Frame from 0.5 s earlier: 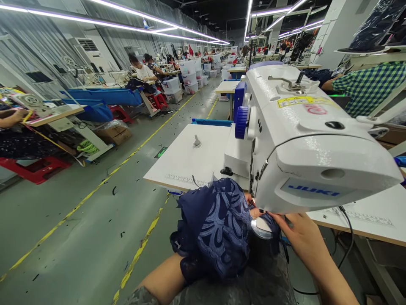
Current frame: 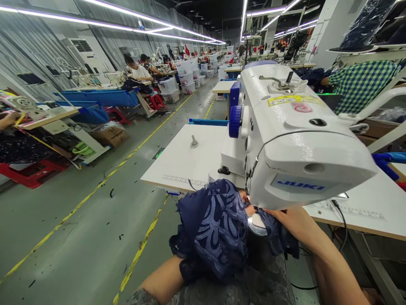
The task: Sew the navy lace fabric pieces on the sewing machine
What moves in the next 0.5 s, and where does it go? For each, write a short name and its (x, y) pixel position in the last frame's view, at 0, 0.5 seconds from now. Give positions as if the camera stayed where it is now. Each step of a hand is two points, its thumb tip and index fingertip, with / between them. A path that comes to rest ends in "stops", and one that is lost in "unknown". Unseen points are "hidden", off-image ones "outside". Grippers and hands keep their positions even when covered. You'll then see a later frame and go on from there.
right hand: (265, 207)/(260, 201) (275, 207)/(270, 205)

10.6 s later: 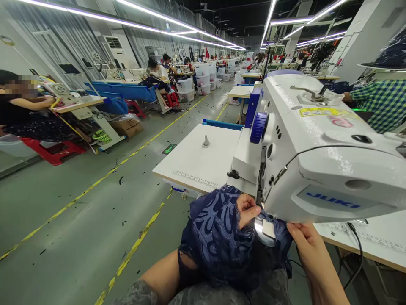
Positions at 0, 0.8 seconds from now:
navy lace fabric: (221, 236) (205, 238)
left hand: (261, 212)/(260, 213) (246, 222)/(246, 220)
right hand: (288, 221)/(286, 218) (285, 218)/(279, 207)

